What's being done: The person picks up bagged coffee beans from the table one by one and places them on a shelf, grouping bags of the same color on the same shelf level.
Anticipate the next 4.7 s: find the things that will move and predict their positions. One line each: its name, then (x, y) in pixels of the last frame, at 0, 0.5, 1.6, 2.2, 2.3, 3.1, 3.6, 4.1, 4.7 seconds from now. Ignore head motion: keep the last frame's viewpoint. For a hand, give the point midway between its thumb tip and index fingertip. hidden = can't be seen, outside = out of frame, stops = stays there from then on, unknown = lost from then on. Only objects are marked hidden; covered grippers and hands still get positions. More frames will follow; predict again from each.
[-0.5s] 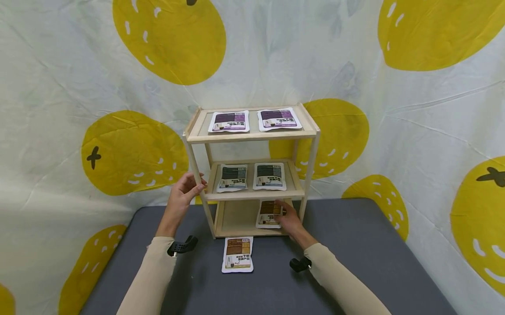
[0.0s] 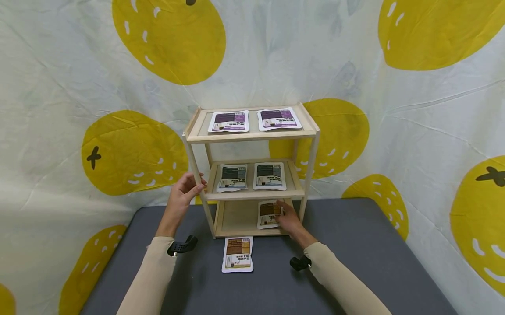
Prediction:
right hand: (283, 211) (278, 212) (264, 227) (259, 235) (258, 236) (252, 241) (251, 247) (250, 248) (243, 251)

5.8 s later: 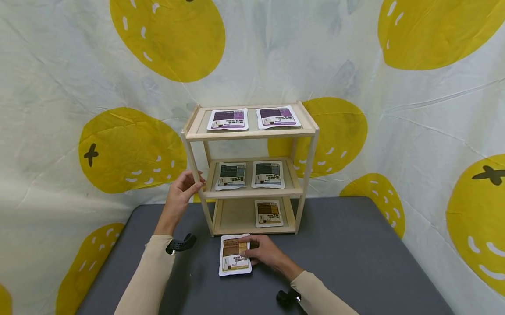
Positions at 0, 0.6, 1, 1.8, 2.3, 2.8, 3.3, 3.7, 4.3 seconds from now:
white and brown coffee bag: (235, 255) (236, 244) (238, 240) (238, 220) (239, 216) stops
right hand: (244, 249) (246, 241) (249, 237) (250, 218) (249, 212) (249, 209) (250, 208) (250, 209) (254, 208)

